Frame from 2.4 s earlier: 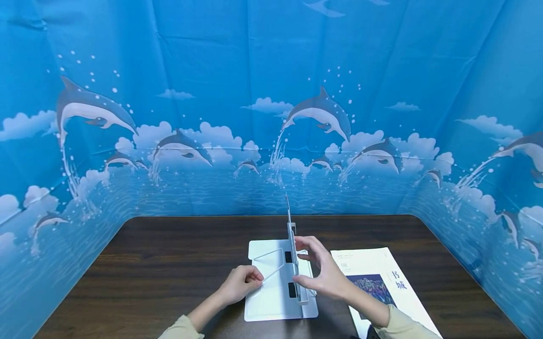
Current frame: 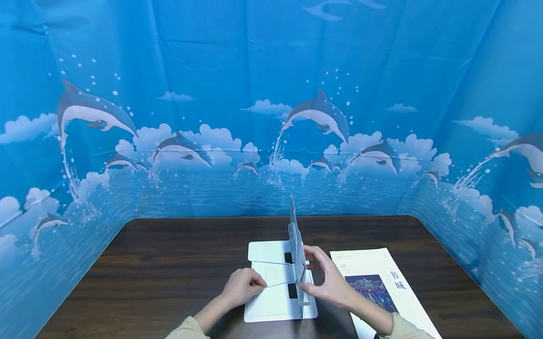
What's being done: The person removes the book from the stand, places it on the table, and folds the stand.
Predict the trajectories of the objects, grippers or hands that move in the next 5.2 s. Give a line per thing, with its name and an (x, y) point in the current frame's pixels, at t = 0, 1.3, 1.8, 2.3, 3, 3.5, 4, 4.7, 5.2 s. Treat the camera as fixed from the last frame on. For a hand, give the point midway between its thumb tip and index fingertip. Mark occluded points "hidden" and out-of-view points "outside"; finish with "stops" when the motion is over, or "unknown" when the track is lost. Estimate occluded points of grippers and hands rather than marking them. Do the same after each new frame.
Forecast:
white folding book stand: (288, 274) (282, 268) (277, 267) (275, 266) (272, 267) (269, 269) (265, 272) (262, 276) (262, 278)
left hand: (258, 288) (255, 252) (255, 258) (252, 262) (245, 266) (233, 275) (223, 283) (215, 296) (213, 304)
right hand: (292, 264) (278, 276) (271, 277) (266, 281) (265, 283) (270, 288) (270, 291) (269, 299) (268, 301)

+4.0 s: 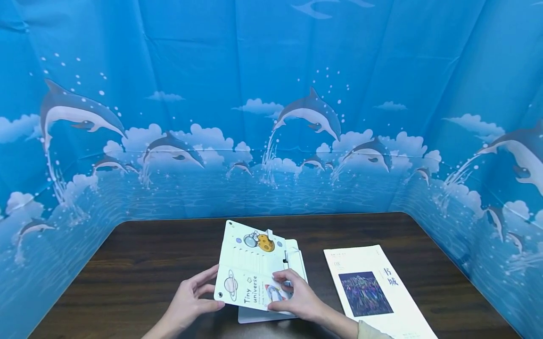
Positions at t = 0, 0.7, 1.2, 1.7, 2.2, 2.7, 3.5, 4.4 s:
left hand: (216, 284) (208, 298) (207, 306) stops
right hand: (264, 291) (262, 300) (262, 302) (261, 302) (276, 283) (293, 288) (293, 287) (289, 291)

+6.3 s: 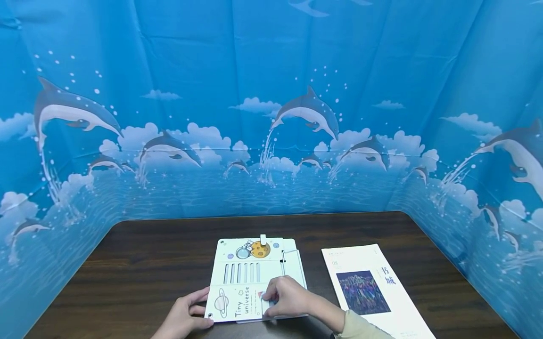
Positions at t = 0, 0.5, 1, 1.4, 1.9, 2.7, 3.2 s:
right hand: (257, 310) (259, 290) (265, 248) (259, 239) (256, 240) (257, 240) (280, 238)

